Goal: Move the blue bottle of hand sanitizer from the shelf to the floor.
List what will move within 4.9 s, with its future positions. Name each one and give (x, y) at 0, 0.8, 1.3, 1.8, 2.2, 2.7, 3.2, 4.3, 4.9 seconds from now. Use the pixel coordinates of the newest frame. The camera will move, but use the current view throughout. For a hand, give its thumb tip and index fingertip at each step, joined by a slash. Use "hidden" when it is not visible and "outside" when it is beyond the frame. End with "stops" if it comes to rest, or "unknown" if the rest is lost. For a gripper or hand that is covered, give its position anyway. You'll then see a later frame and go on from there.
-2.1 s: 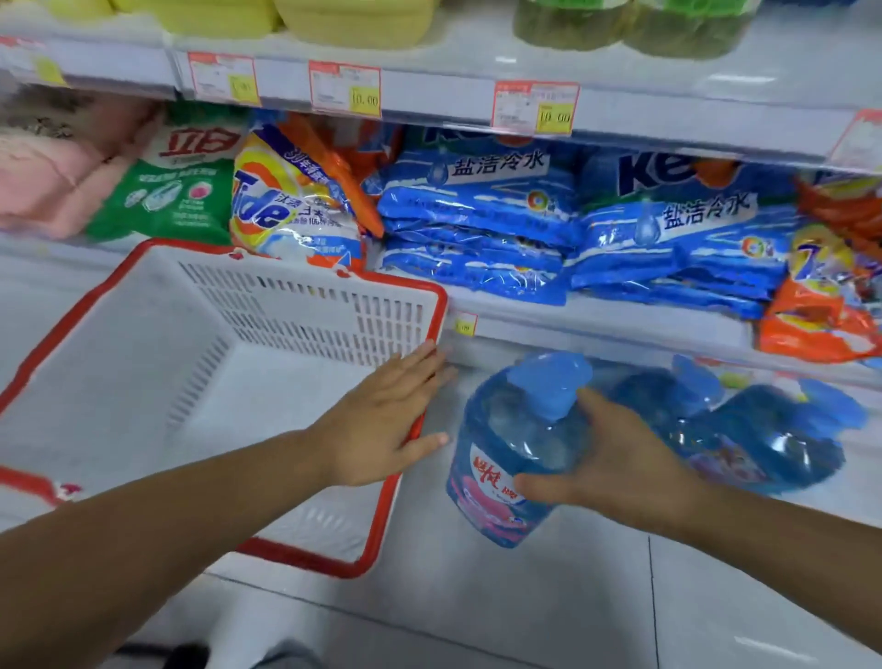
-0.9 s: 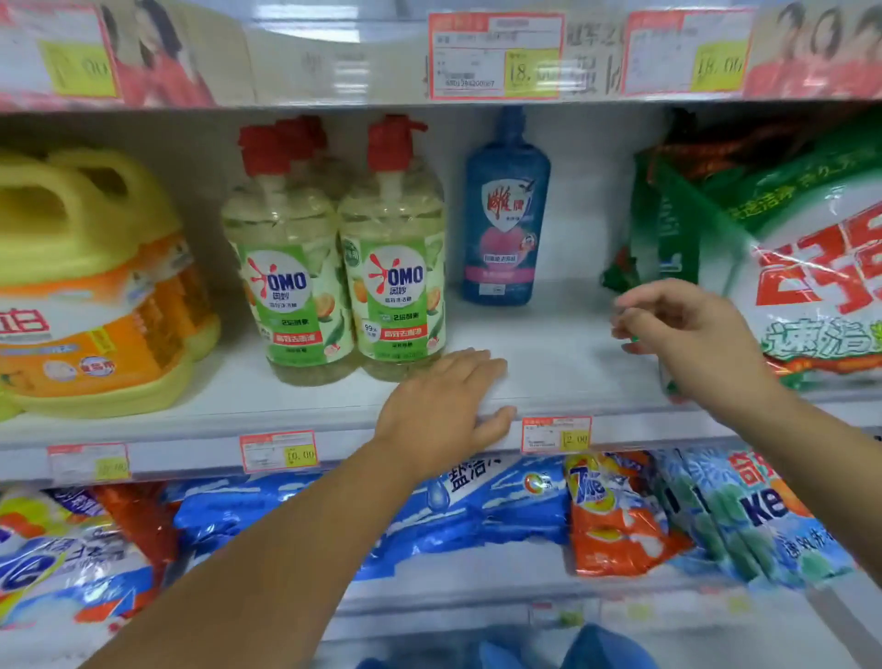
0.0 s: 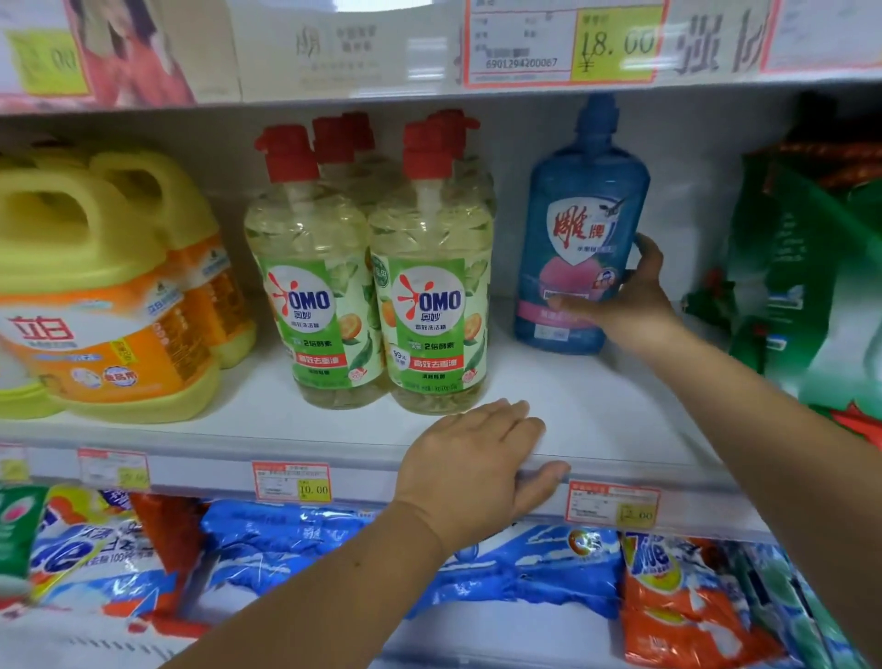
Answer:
blue pump bottle: (579, 246) (632, 305) (377, 551) (319, 579) (304, 511) (345, 559) (449, 527) (400, 517) (483, 527)
left hand: (555, 459)/(529, 425) (557, 477)/(507, 408) outside/(361, 550) outside/(287, 517) outside/(209, 517) outside/(320, 575) outside/(362, 508) outside/(327, 500) outside/(432, 551)
right hand: (549, 286)/(624, 230) (621, 278)/(631, 278) (337, 578)/(460, 411) (288, 566)/(430, 359) (280, 530)/(467, 347) (308, 588)/(497, 297) (412, 562)/(573, 299) outside/(395, 439) (405, 659)/(494, 453)

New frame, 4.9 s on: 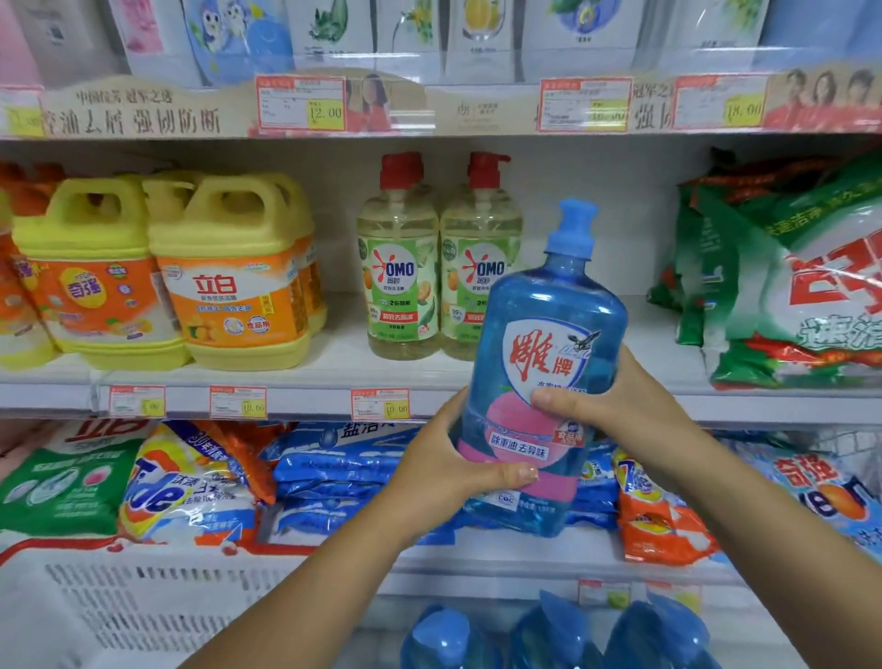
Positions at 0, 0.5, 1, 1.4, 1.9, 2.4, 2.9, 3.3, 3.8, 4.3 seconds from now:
blue pump bottle: (448, 643) (448, 643) (448, 643) (448, 643) (448, 643) (448, 643) (448, 643) (451, 655) (462, 531) (555, 374)
blue pump bottle: (540, 393) (614, 264) (596, 262) (589, 258) (569, 240) (560, 239) stops
left hand: (529, 482)/(511, 404) (570, 382)/(542, 320) (553, 377)/(536, 368) (552, 378)/(534, 367) (552, 381)/(534, 370) (549, 378)/(536, 367) (403, 643)/(410, 583) outside/(381, 624) (420, 652)/(406, 517) (535, 503)/(495, 405)
right hand: (523, 412)/(548, 339) (602, 323)/(624, 219) (592, 282)/(619, 230) (555, 298)/(629, 230) (554, 268)/(589, 242) (584, 254)/(602, 242) (448, 614)/(443, 543) outside/(449, 574) (443, 558)/(460, 474) (542, 457)/(542, 367)

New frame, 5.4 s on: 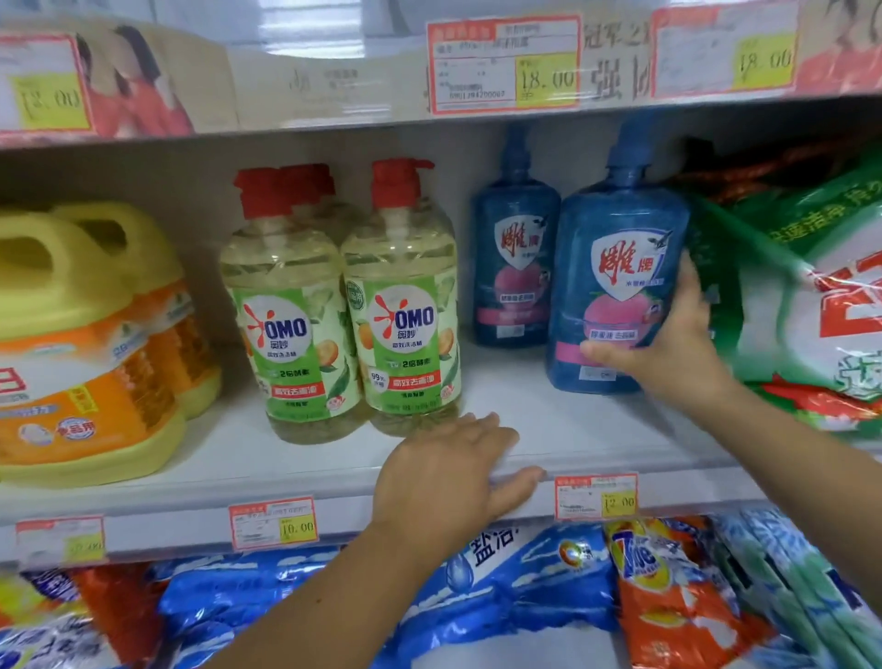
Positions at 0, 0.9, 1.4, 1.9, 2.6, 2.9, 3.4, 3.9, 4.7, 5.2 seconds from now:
blue pump bottle: (616, 283) (604, 252) (614, 241) stops
blue pump bottle: outside outside outside outside (575, 471) (593, 320) (571, 299) (545, 282) (514, 288) (514, 288)
left hand: (537, 471)/(510, 451) (530, 472)/(501, 452) outside/(444, 636) outside outside/(509, 532) (572, 477)/(514, 350) (503, 484)/(481, 448) (505, 481)/(481, 447) (499, 506)/(495, 447) outside
right hand: (583, 349)/(664, 259) (590, 304)/(632, 281) outside outside outside/(556, 488) (572, 471)/(580, 320) (534, 389)/(542, 299) (527, 317)/(549, 277) (650, 385)/(660, 352) outside

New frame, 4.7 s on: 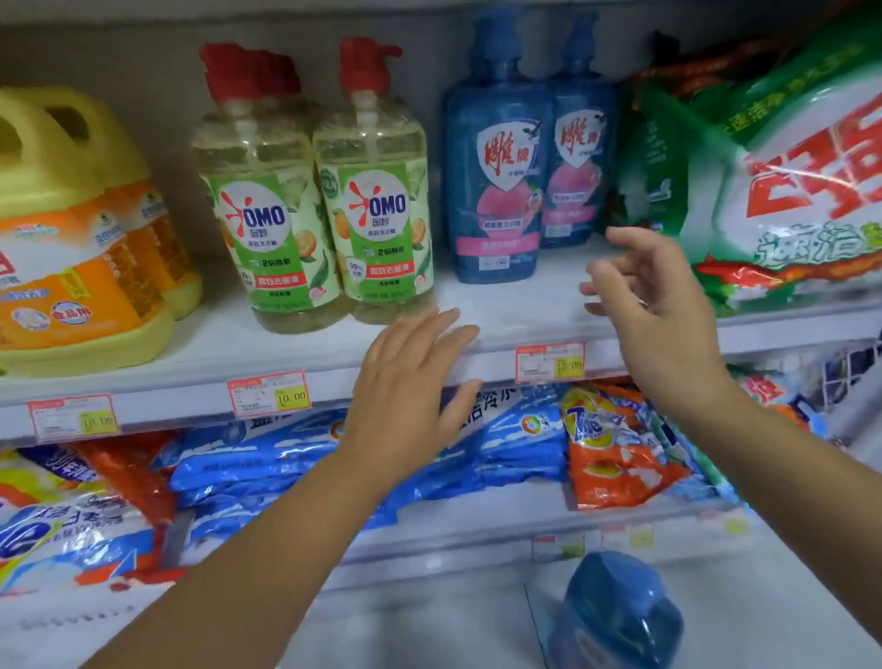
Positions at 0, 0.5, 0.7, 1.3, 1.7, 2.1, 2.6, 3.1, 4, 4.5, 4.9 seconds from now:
blue pump bottle: outside outside outside hidden hidden hidden hidden hidden outside outside (485, 401)
blue pump bottle: (616, 617) (623, 644) (629, 640) (663, 379) (682, 164) (652, 176) (612, 179) (602, 175) (624, 110) (647, 44) (647, 44)
left hand: (473, 378)/(469, 332) (516, 652)/(531, 584) (533, 668)/(522, 564) (614, 512)/(565, 417) (568, 346)/(532, 272) (553, 343)/(531, 301) (557, 347)/(535, 303) (556, 346)/(533, 304) outside outside/(324, 627) (483, 551)/(443, 430)
right hand: (601, 262)/(610, 231) outside/(631, 591) (616, 648)/(628, 554) (661, 442)/(652, 316) (652, 247)/(696, 99) (641, 224)/(656, 153) (594, 226)/(651, 145) (585, 226)/(655, 148) outside outside/(359, 635) (464, 531)/(496, 340)

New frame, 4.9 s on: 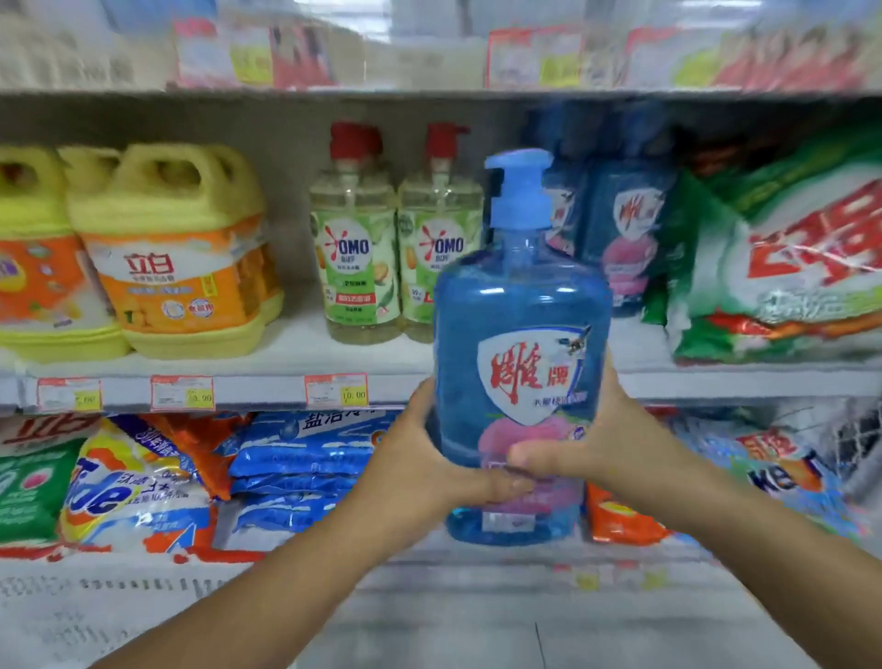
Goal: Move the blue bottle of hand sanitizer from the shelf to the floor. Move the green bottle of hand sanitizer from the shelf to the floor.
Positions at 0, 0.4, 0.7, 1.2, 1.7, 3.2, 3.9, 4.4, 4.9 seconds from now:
blue pump bottle: (521, 379) (652, 241) (654, 242) (642, 234) (612, 242) (593, 237) stops
green OMO bottle with red pump: (438, 241) (438, 241) (438, 241) (438, 241) (438, 241) (402, 252) (433, 355) (427, 346) (396, 361)
left hand: (509, 506)/(483, 409) (620, 330)/(581, 237) (638, 328)/(587, 233) (629, 310)/(573, 243) (599, 323)/(554, 267) (390, 402)/(336, 307) (427, 472)/(386, 346) (427, 465)/(384, 348) (416, 464)/(374, 366)
right hand: (502, 466)/(532, 336) (599, 333)/(619, 267) (602, 316)/(656, 251) (606, 295)/(641, 241) (605, 283)/(643, 238) (362, 295)/(456, 176) (414, 335)/(463, 269) (437, 310)/(475, 260) (413, 320)/(438, 270)

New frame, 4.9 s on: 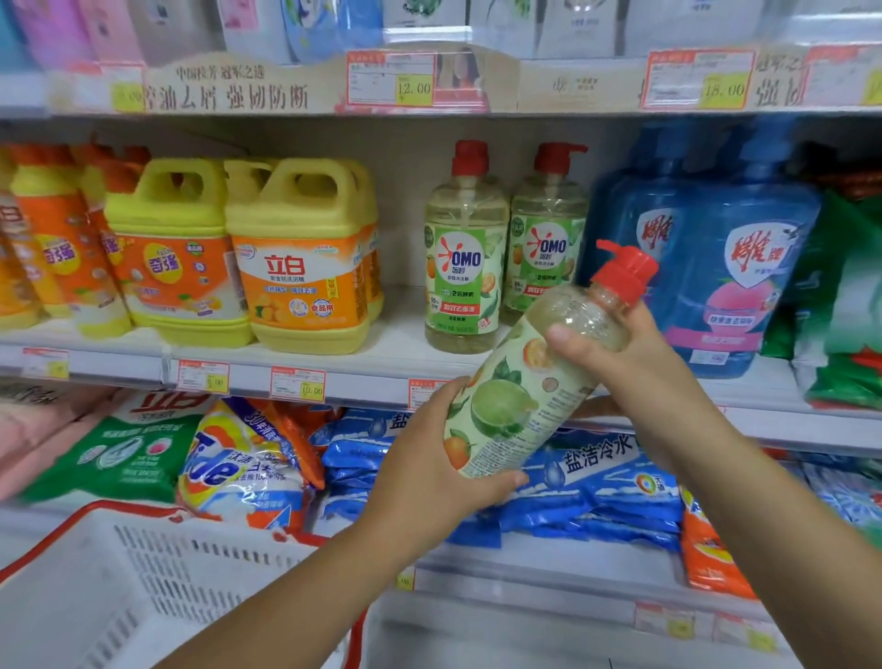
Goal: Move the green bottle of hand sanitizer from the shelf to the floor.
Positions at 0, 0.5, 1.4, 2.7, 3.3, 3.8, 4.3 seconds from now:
green OMO bottle with red pump: (531, 379) (534, 383) (442, 653) hidden hidden (443, 665) (443, 665)
green OMO bottle with red pump: (464, 262) (464, 262) (464, 262) (463, 263) (459, 254) (511, 391) (562, 420)
left hand: (536, 484)/(490, 381) (525, 505)/(480, 378) (367, 656)/(381, 566) (440, 398)/(422, 350) (435, 394)/(382, 293) (508, 501)/(474, 420) (555, 534)/(543, 443)
right hand: (562, 342)/(569, 291) (578, 370)/(556, 300) outside/(439, 586) (429, 266)/(490, 219) (415, 292)/(483, 206) (484, 378)/(578, 266) (589, 388)/(598, 288)

